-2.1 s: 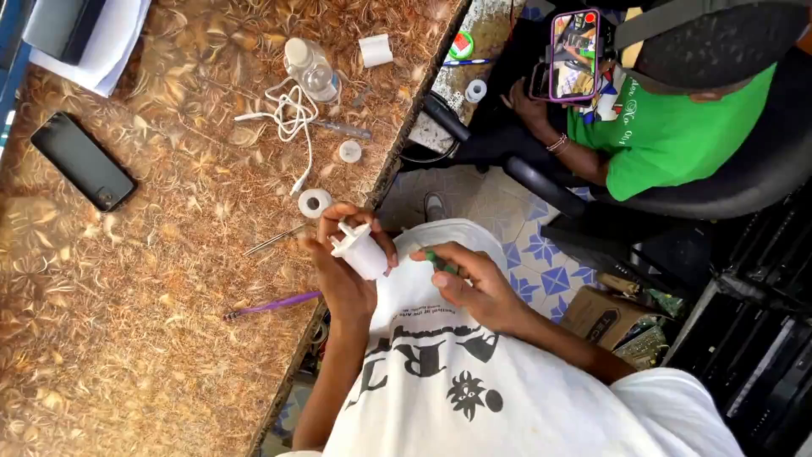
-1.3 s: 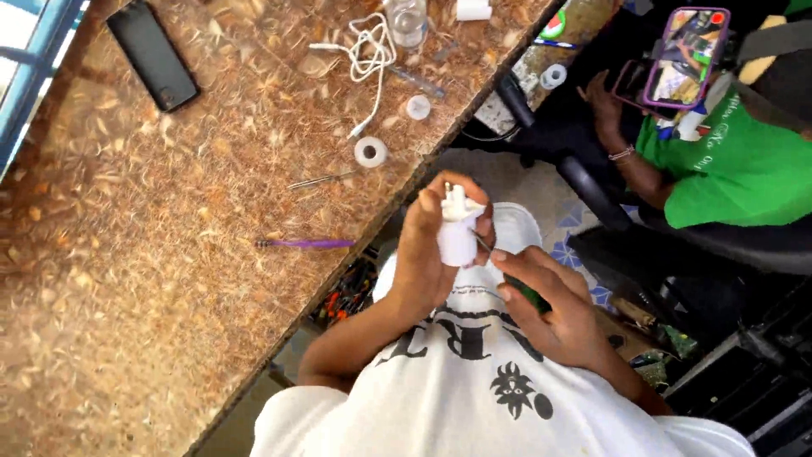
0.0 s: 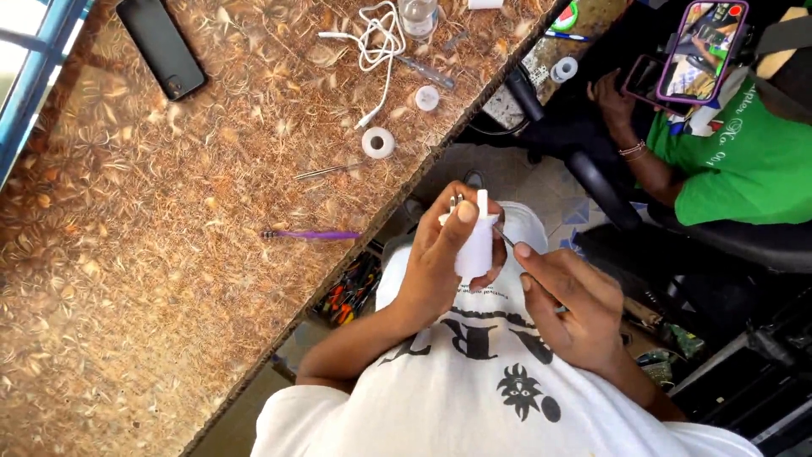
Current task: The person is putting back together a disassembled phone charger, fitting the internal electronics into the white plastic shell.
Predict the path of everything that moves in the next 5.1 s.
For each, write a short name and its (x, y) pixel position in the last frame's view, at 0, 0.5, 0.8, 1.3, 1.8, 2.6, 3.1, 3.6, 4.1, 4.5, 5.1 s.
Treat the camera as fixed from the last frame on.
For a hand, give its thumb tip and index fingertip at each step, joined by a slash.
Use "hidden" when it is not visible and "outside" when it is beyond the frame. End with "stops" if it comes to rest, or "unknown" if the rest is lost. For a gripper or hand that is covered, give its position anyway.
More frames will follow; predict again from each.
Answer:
white phone charger: (475, 241) (475, 241) (475, 239) (476, 232) (476, 200) (444, 193) (414, 189) (410, 204) (409, 203) (414, 200) (413, 196)
green-handled screwdriver: (534, 277) (532, 276) (532, 273) (533, 269) (507, 224) (484, 215) (453, 206) (441, 207) (439, 213) (436, 210) hidden
left hand: (466, 208)/(496, 213) (470, 208)/(490, 207) (468, 206)/(488, 205) (457, 193)/(488, 198) (467, 166)/(476, 175) (435, 166)/(445, 177) (389, 164)/(427, 181) (389, 179)/(427, 195) (388, 176)/(420, 198) (400, 176)/(424, 203) (402, 172)/(423, 201)
right hand: (530, 272)/(515, 248) (528, 276)/(512, 251) (529, 274)/(513, 249) (531, 268)/(512, 244) (527, 247)/(503, 219) (480, 217)/(459, 191) (454, 208)/(433, 185) (437, 203)/(413, 188) (435, 210)/(416, 194) stops

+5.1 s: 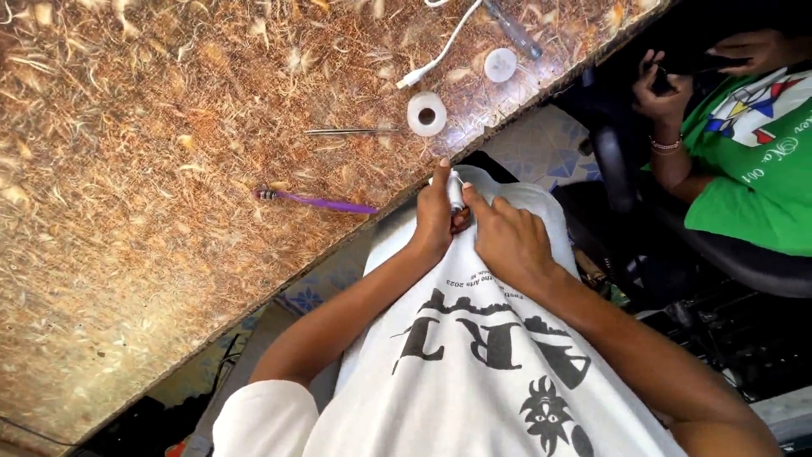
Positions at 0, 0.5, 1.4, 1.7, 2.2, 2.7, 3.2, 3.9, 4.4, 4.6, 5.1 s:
green-handled screwdriver: hidden hidden hidden (485, 188) (491, 172) (495, 185) (485, 213) hidden hidden hidden hidden
right hand: (485, 216)/(468, 196) (488, 215)/(466, 189) (487, 200)/(465, 189) (492, 186)/(470, 179) (499, 170)/(481, 172) (491, 187)/(474, 176) (488, 215)/(467, 186) (483, 215)/(464, 188) (480, 206)/(463, 189) (480, 200)/(461, 180) (477, 207)/(461, 183)

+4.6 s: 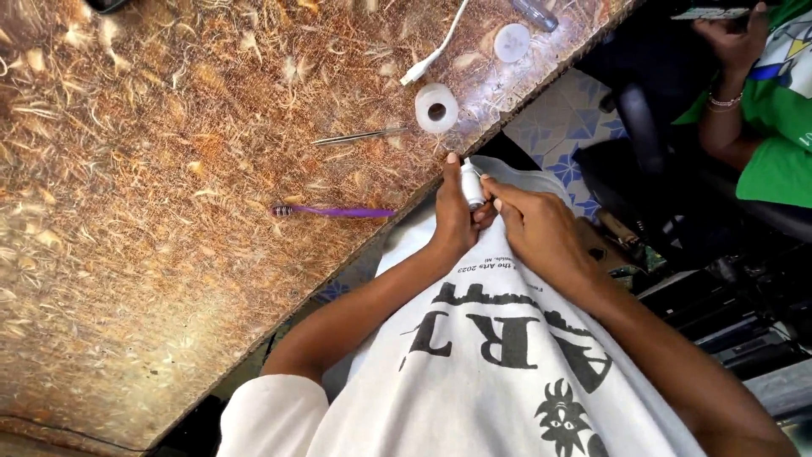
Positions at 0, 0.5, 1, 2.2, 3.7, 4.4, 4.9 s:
left hand: (451, 153)/(489, 192) (453, 155)/(475, 183) (452, 154)/(476, 184) (446, 148)/(492, 193) (447, 151)/(478, 186) (443, 150)/(490, 197) (445, 148)/(491, 197)
right hand: (501, 199)/(479, 179) (499, 205)/(479, 181) (499, 207)/(479, 182) (506, 167)/(487, 171) (495, 203)/(481, 185) (500, 177)/(483, 177) (515, 159)/(493, 164)

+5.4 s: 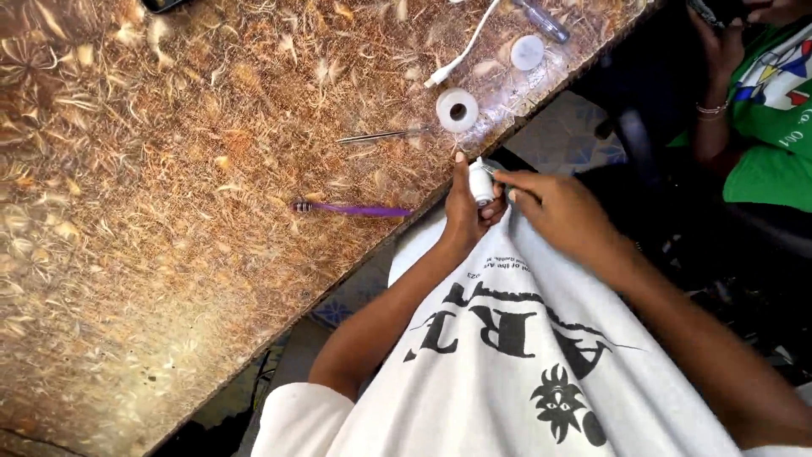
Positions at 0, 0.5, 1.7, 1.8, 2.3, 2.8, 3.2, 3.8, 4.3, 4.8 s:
white phone charger: (481, 183) (480, 183) (481, 185) (481, 183) (480, 186) (481, 185) (480, 183) (480, 183) (479, 186) (504, 207)
green-handled screwdriver: (514, 190) (512, 205) hidden hidden (512, 176) (513, 171) (509, 199) hidden hidden (559, 199)
left hand: (453, 152)/(498, 190) (455, 156)/(497, 191) (456, 159)/(497, 191) (454, 158)/(498, 192) (453, 154)/(500, 191) (455, 151)/(500, 190) (455, 157)/(498, 192) (453, 157)/(500, 189) (453, 156)/(498, 189) (478, 169)/(526, 200)
right hand: (513, 192)/(493, 176) (516, 204)/(494, 180) (508, 184)/(487, 181) (512, 178)/(493, 178) (517, 167)/(496, 171) (524, 159)/(506, 165) (521, 201)/(497, 185) (514, 199)/(498, 181) (511, 201)/(493, 181) (557, 207)/(559, 190)

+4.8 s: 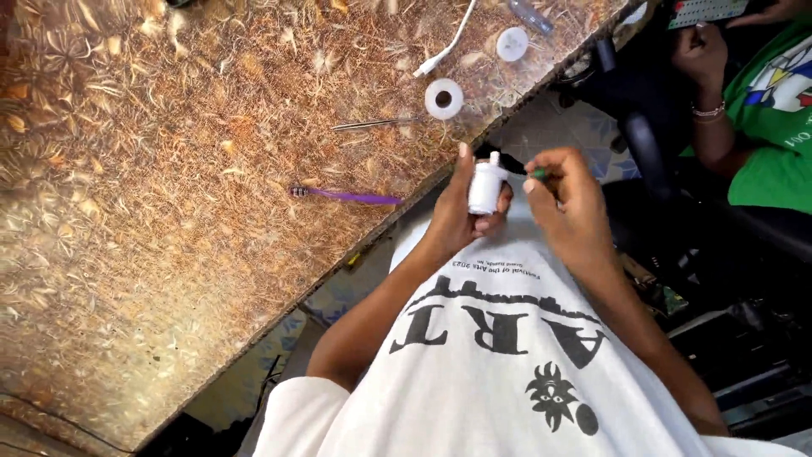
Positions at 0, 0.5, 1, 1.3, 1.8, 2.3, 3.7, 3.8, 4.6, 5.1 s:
white phone charger: (485, 185) (575, 291) (589, 333) (590, 337) (610, 365) (628, 339) (616, 334) (617, 335) (620, 330) (627, 324)
green-handled screwdriver: (535, 174) (634, 268) (650, 308) (660, 331) (664, 336) (677, 327) (669, 324) (670, 322) (668, 316) (664, 310)
left hand: (460, 147)/(507, 178) (552, 307)/(616, 269) (550, 372)/(614, 305) (570, 382)/(611, 310) (645, 440)/(668, 336) (633, 379)/(661, 294) (653, 434)/(638, 300) (654, 436)/(641, 298) (655, 412)/(654, 292) (643, 362)/(668, 325)
right hand: (533, 182)/(535, 165) (580, 308)/(602, 253) (600, 351)/(624, 314) (599, 351)/(618, 324) (613, 368)/(638, 324) (656, 345)/(641, 319) (652, 339)/(620, 292) (653, 340)/(628, 287) (644, 329)/(629, 285) (640, 317)/(608, 264)

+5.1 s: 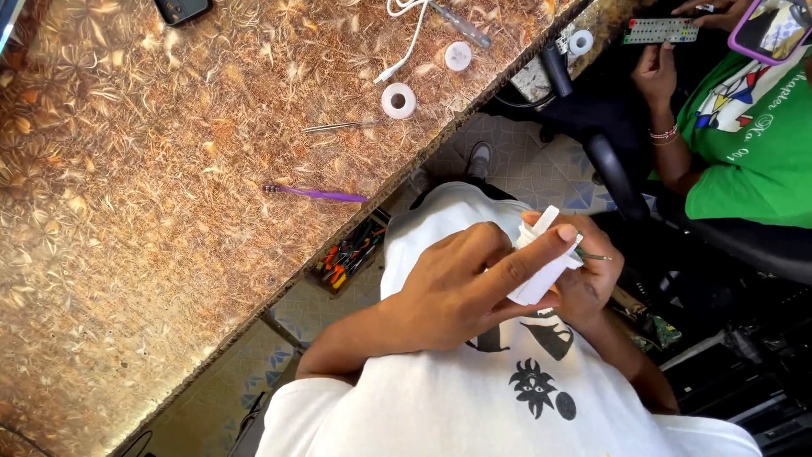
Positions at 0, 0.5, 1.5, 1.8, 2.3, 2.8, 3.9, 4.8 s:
white phone charger: (543, 263) (551, 280) (549, 272) (543, 262) (528, 243) (529, 245) (506, 230) (507, 225)
green-handled screwdriver: (582, 255) (588, 256) (574, 247) (569, 251) (570, 256) (564, 252) (553, 242) (568, 234)
left hand: (556, 295)/(561, 240) (564, 329)/(573, 259) (557, 327)/(549, 223) (554, 320)/(539, 219) (537, 295)/(526, 216) (544, 317)/(522, 219) (534, 274)/(502, 215) (525, 250)/(486, 222)
right hand: (557, 258)/(536, 222) (529, 252)/(521, 236) (540, 254)/(522, 227) (555, 254)/(524, 231) (546, 247)/(532, 259) (550, 243)/(534, 255) (529, 241)/(520, 246) (544, 229)/(527, 245)

